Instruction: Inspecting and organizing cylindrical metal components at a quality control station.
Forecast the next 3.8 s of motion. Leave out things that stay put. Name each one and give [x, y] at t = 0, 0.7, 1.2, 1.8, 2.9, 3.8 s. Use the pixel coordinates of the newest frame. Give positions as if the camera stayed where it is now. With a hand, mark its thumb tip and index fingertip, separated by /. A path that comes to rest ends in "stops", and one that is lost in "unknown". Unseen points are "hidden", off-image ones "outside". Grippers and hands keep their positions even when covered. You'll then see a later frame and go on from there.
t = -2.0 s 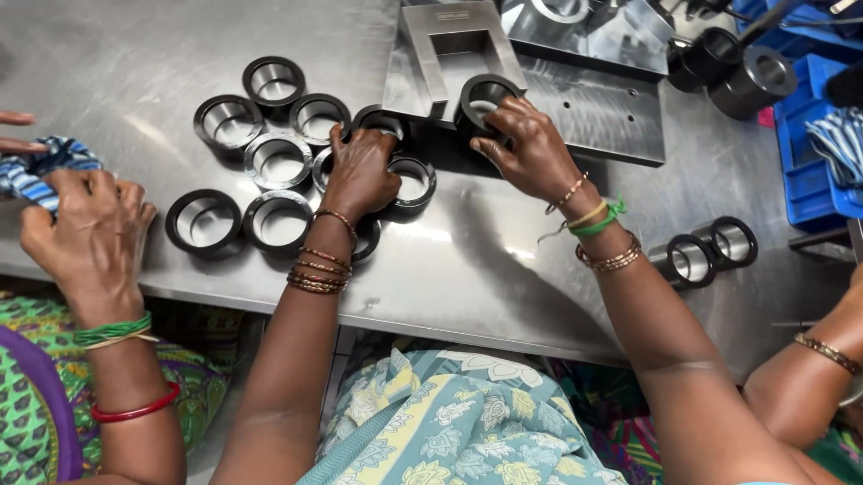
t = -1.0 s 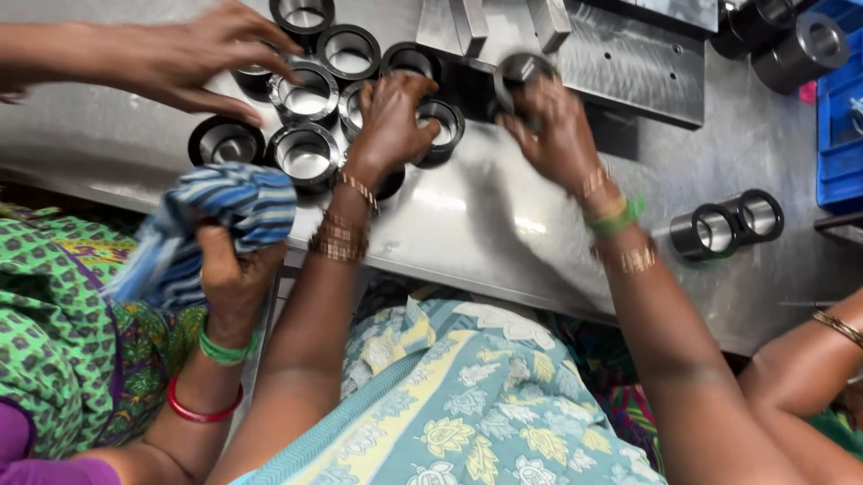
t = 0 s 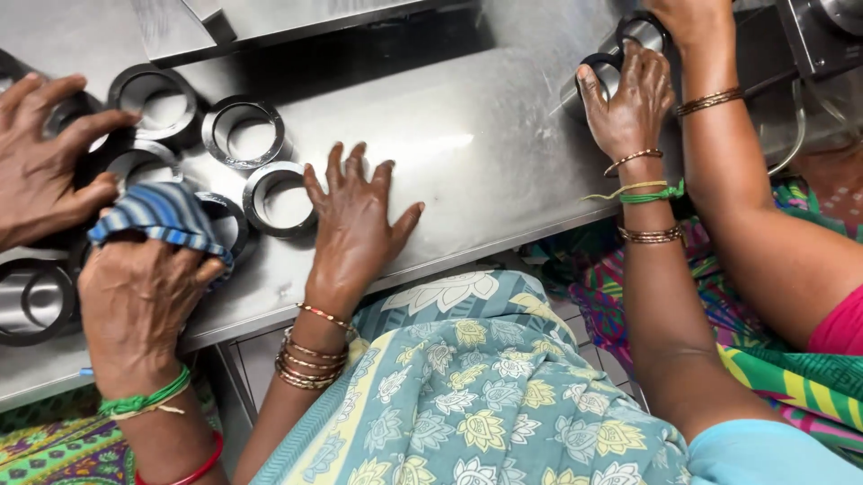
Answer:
black metal bushing: [282, 199] [253, 199] hidden hidden hidden [123, 191]
black metal bushing: [244, 132] [233, 123] [91, 103] [70, 114] [75, 122] [75, 122]
black metal bushing: [596, 81] [447, 142] [413, 139] [440, 136] [437, 105] outside
black metal bushing: [642, 36] [478, 74] [434, 68] stops
left hand: [420, 209]/[385, 167] [337, 157]/[277, 98] [211, 137]/[137, 80] [197, 142]/[142, 124] [209, 151]/[157, 136] [211, 149]/[161, 131]
right hand: [577, 71]/[630, 38] [436, 134]/[455, 93] [424, 165]/[424, 113] [452, 174]/[452, 149] [448, 146]/[454, 117] outside

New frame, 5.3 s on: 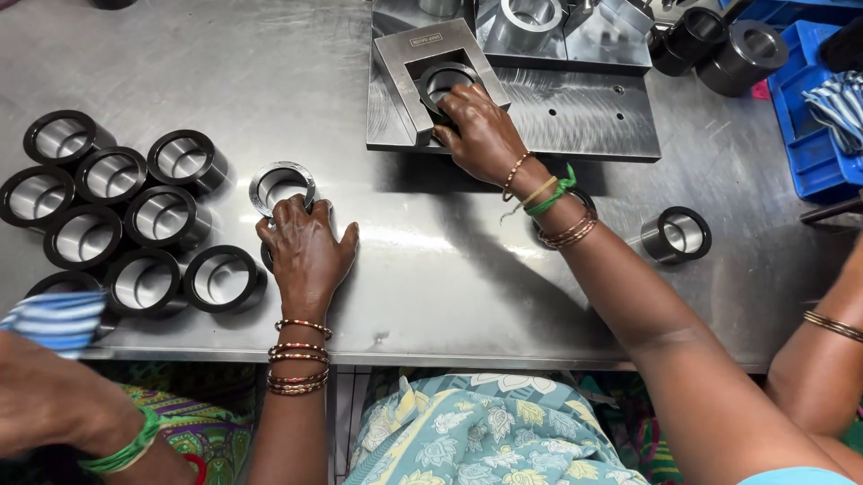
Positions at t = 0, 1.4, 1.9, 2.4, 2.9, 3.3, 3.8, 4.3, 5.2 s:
black metal bushing: [449, 89] [429, 204] [336, 173] [307, 155] stops
black metal bushing: [565, 218] [564, 235] [568, 244] [662, 91] [647, 27] [647, 22] [567, 121] [473, 105] [487, 111]
left hand: [355, 232]/[321, 211] [461, 226]/[435, 225] [359, 196]/[349, 184] [342, 184]/[323, 165] [361, 188]/[327, 162] [361, 188]/[324, 159] [350, 185]/[309, 153] stops
right hand: [435, 134]/[442, 106] [535, 255]/[552, 228] [546, 263]/[557, 245] [627, 125]/[648, 99] [616, 54]/[637, 27] [613, 44]/[633, 23] [550, 158]/[561, 131] [461, 152]/[471, 127] [468, 154]/[478, 129]

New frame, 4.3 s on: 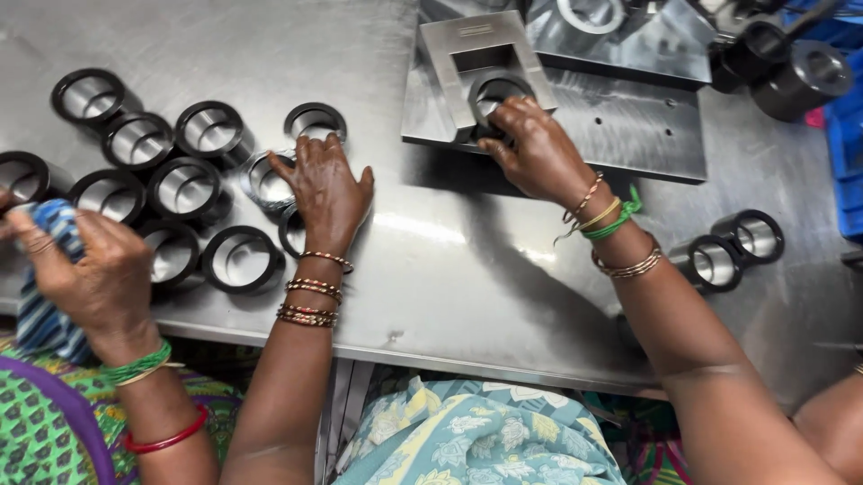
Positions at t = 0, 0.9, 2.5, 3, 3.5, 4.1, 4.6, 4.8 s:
black metal bushing: [498, 102] [513, 123] [378, 206] [364, 197] stops
black metal bushing: hidden hidden hidden [650, 320] [635, 291] [604, 287] [566, 285] [574, 287]
left hand: [368, 175]/[333, 143] [371, 172]/[335, 138] [391, 167]/[356, 152] [387, 161]/[352, 146] [385, 158]/[352, 143] [382, 162]/[350, 151] [471, 191]/[449, 182] [475, 196]/[455, 191]

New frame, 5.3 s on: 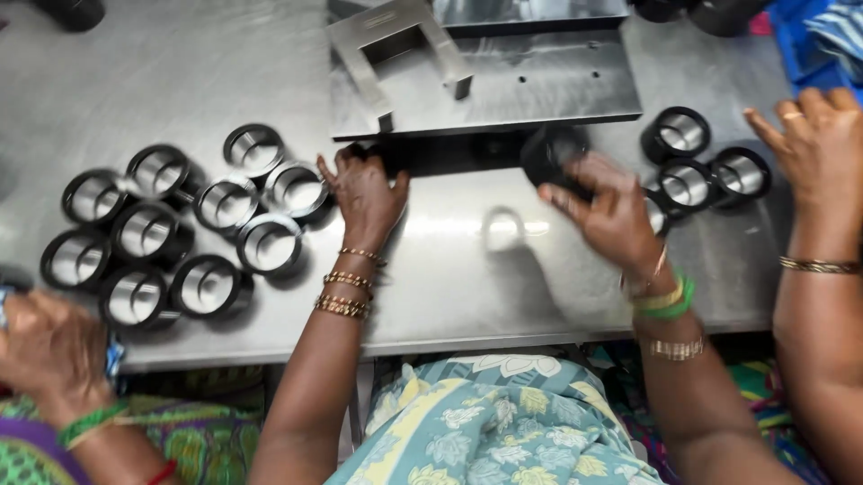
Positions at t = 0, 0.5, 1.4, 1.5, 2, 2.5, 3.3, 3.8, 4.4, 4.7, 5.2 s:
black metal bushing: [557, 156] [581, 0] outside [571, 9] [581, 87] [514, 122] [493, 141] [491, 141] stops
left hand: [409, 176]/[384, 174] [408, 174]/[383, 178] [410, 174]/[385, 175] [409, 173]/[383, 171] [431, 169]/[411, 160] [451, 160]/[460, 152] [461, 162]/[468, 152] [450, 172]/[469, 155] [447, 166]/[464, 166] [438, 174]/[461, 157] [449, 168]/[458, 164]
right hand: [539, 193]/[550, 169] [552, 27]/[575, 1] [548, 28]/[568, 2] [550, 37]/[569, 15] [645, 88]/[614, 109] [569, 113]/[543, 134] [547, 125]/[522, 151] [546, 124]/[519, 149] [537, 127]/[509, 155] stops

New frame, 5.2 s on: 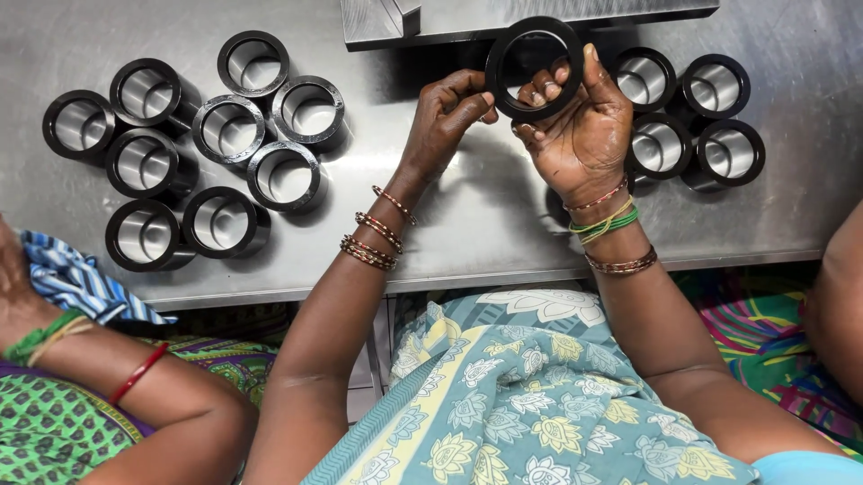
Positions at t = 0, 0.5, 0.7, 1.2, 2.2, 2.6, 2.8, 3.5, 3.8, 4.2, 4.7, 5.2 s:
black metal bushing: [534, 69] [523, 75] [521, 77] [519, 82] [522, 79] [523, 78] [523, 77] [524, 74] [521, 73] [525, 71] stops
left hand: [488, 98]/[498, 94] [479, 104]/[499, 92] [476, 107]/[501, 91] [477, 103]/[498, 95] [482, 106]/[499, 94] [480, 106]/[499, 90] [473, 94]/[496, 91] [475, 89]/[495, 90] [480, 99]/[496, 85] [486, 108]/[500, 79] [504, 113]/[500, 82] [504, 95]/[502, 79]
right hand: [600, 46]/[570, 82] [593, 52]/[557, 88] [590, 51]/[556, 87] [584, 56]/[552, 90] [586, 54]/[554, 86] [587, 54]/[556, 85] [586, 54]/[556, 87] [583, 55]/[552, 83] stops

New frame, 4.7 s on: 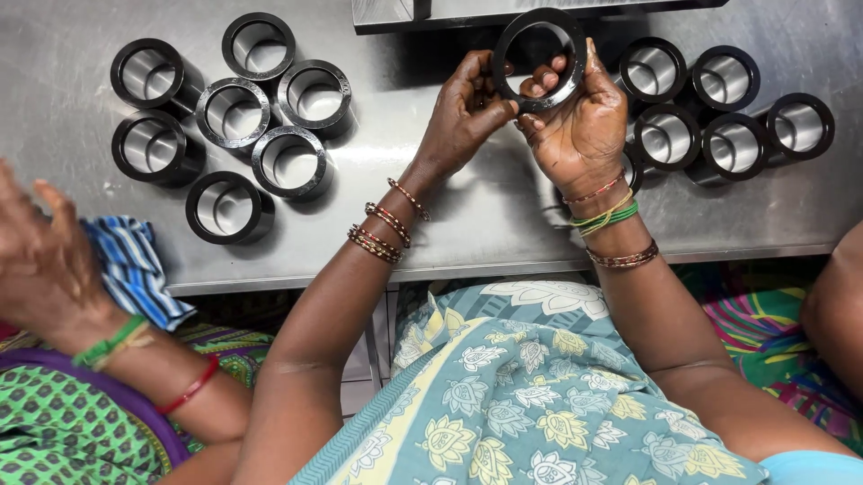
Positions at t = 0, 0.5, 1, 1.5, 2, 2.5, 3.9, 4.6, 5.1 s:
black metal bushing: [538, 59] [539, 60] [540, 62] [548, 60] [543, 62] [542, 62] outside outside outside
left hand: [512, 103]/[509, 70] [512, 84]/[511, 68] [499, 70]/[512, 73] [533, 111]/[517, 64] [503, 75]/[515, 64] [519, 101]/[512, 60] [541, 122]/[532, 64] [522, 83]/[532, 98] [517, 85]/[524, 104]
right hand: [598, 43]/[566, 66] [598, 45]/[565, 68] [600, 45]/[568, 70] [608, 43]/[576, 70] [606, 47]/[571, 72] [605, 46]/[568, 72] outside outside outside

